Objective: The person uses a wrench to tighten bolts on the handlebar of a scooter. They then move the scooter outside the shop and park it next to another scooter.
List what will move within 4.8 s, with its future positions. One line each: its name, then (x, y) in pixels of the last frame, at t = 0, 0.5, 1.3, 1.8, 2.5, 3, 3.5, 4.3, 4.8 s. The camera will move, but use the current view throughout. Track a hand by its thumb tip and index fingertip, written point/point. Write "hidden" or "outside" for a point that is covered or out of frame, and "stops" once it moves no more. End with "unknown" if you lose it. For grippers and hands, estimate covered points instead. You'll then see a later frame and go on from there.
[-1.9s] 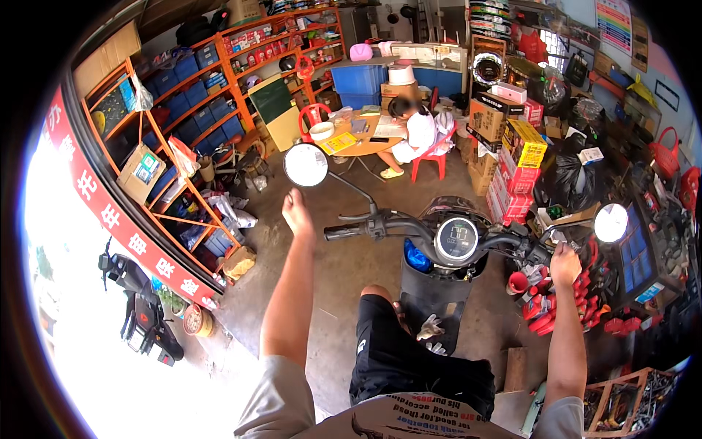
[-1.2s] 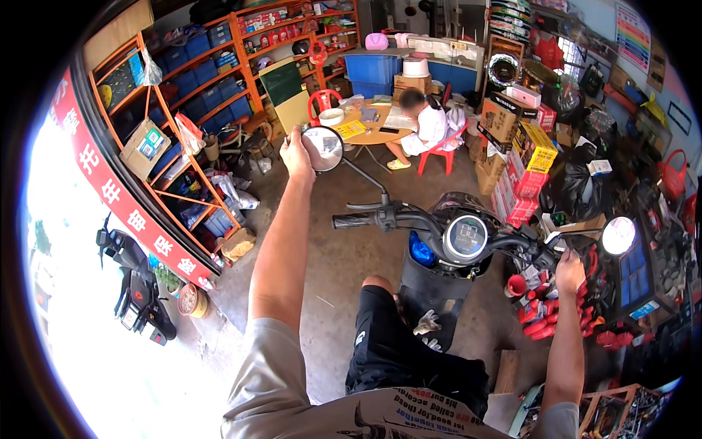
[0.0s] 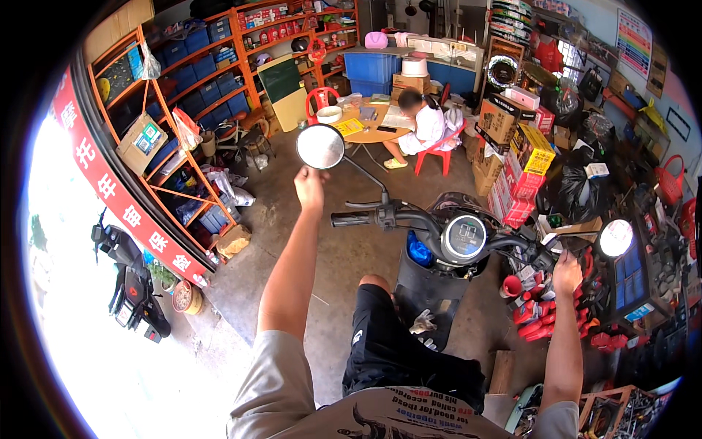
black electric scooter: (441, 274) (449, 271) (456, 276) (456, 276) (456, 276) (449, 274) (448, 272) (452, 274) (453, 274)
left hand: (315, 161)/(322, 172) (351, 190)/(345, 194) stops
right hand: (567, 250)/(566, 257) (565, 250)/(562, 256) (602, 250)/(591, 247) (637, 235)/(630, 235) (607, 260)/(605, 255) (571, 258)/(570, 263) (574, 257)/(572, 260) (558, 251)/(559, 254) (556, 251)/(555, 255)

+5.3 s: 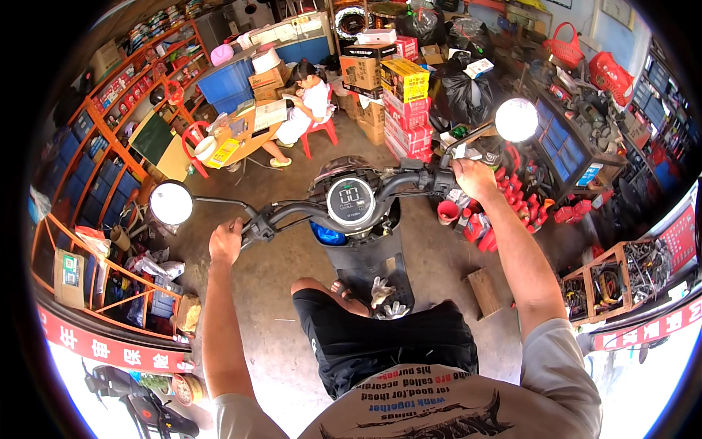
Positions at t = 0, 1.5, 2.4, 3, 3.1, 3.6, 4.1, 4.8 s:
small metal wrench: (458, 154) hidden hidden (396, 293) (430, 283) (487, 302) (479, 356) (631, 299)
left hand: (238, 220)/(238, 226) (235, 219)/(237, 225) (230, 254)/(241, 258) (361, 282)/(369, 280) (364, 283)/(371, 280) (446, 281)/(447, 278) (507, 191)/(506, 184) (481, 145)/(474, 141)
right hand: (455, 163)/(459, 169) (458, 164)/(462, 172) (483, 228)/(477, 231) (402, 303)/(402, 311) (433, 294)/(430, 303) (483, 311)/(478, 314) (474, 361)/(470, 363) (627, 298)/(624, 297)

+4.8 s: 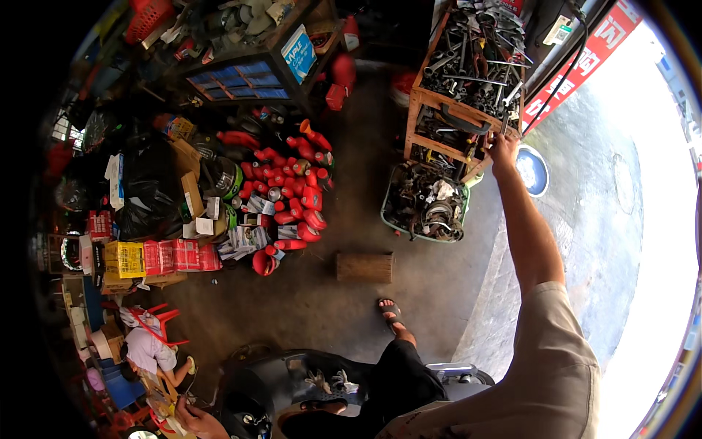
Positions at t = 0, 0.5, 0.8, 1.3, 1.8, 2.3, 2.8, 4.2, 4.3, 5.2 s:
pair of dirty white work gloves: (331, 383) (331, 383) (331, 383) (331, 383) (339, 392) (334, 367) (300, 288) outside outside outside
T-handle socket wrench: hidden hidden hidden hidden hidden hidden (474, 84) (474, 84) (474, 84) (507, 62)
left hand: (187, 405)/(183, 400) (185, 411)/(179, 403) (168, 406)/(161, 399) (338, 401)/(332, 401) (339, 401)/(338, 404) (351, 369)/(351, 370) (306, 298)/(305, 300) outside outside (371, 268)/(367, 265)
right hand: (497, 132)/(492, 132) (498, 118)/(500, 112) (455, 224)/(453, 224) (482, 338)/(484, 337) (480, 333)/(485, 335) (464, 338)/(467, 340) (471, 343)/(471, 344) (398, 345)/(396, 344) (399, 337)/(398, 336) (493, 76)/(501, 80)

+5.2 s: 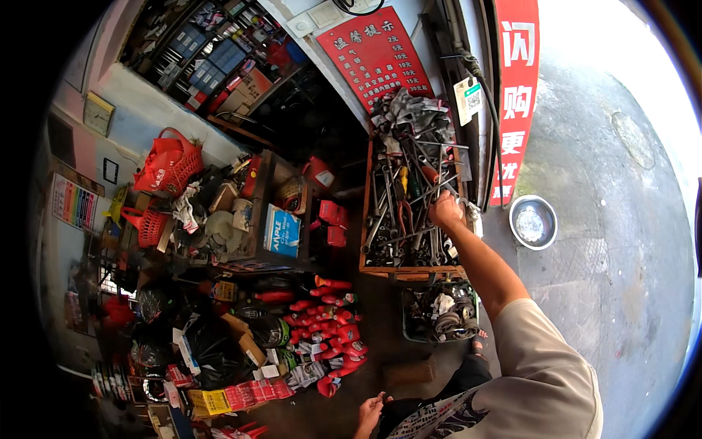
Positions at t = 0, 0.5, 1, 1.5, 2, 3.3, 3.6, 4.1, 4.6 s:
T-handle socket wrench: (441, 176) (456, 174) (468, 200) outside outside outside stops
left hand: (382, 402)/(381, 399) (410, 424)/(410, 423) (407, 414)/(408, 413) outside outside outside outside outside outside
right hand: (433, 204)/(444, 198) (455, 196)/(460, 197) (482, 228)/(479, 234) outside outside outside outside outside outside

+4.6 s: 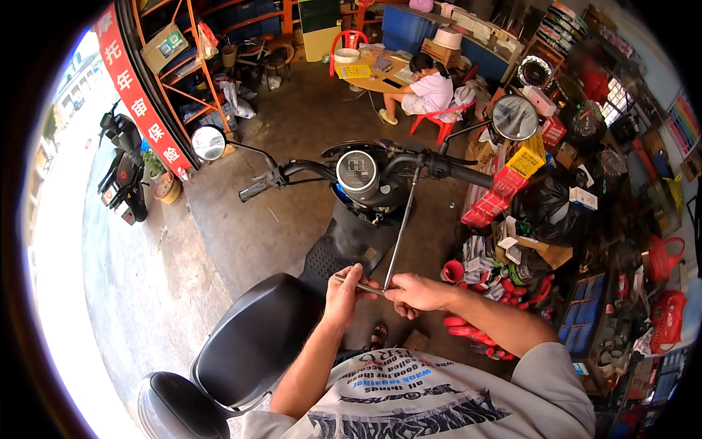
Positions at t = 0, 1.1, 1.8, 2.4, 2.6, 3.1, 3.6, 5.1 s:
T-handle socket wrench: (401, 230) (404, 228) (407, 221) (410, 215) (412, 215) (406, 222) (410, 225) (401, 226)
left hand: (359, 265)/(365, 276) (385, 276)/(381, 297) (384, 277)/(391, 288) (406, 290)/(409, 287) (399, 284)/(402, 288) (372, 271)/(373, 270) (391, 284)/(374, 290) (384, 274)/(391, 259)
right hand: (386, 290)/(389, 302) (401, 293)/(409, 290) (397, 251)/(396, 264) (396, 253)/(403, 264) (398, 252)/(406, 261) (391, 284)/(394, 300) (404, 293)/(409, 293) (414, 138)/(421, 159)

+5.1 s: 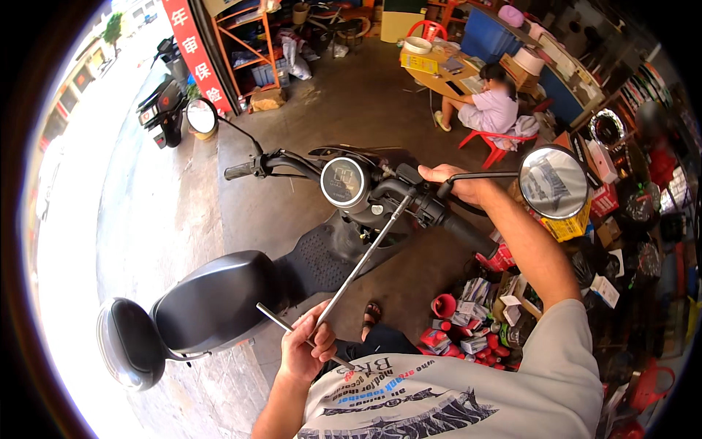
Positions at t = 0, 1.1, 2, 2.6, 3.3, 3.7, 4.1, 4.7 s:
left hand: (310, 317)/(331, 302) (311, 323)/(328, 312) (316, 331)/(330, 318) (323, 331)/(326, 312) (309, 317)/(316, 322) (302, 322)/(305, 313) (298, 337)/(287, 302) (294, 305)/(322, 326)
right hand: (422, 167)/(424, 194) (414, 175)/(415, 199) (416, 174)/(413, 197) (416, 172)/(415, 195) (415, 174)/(416, 195) (448, 178)/(436, 184) (424, 166)/(418, 185) (413, 169)/(408, 193)

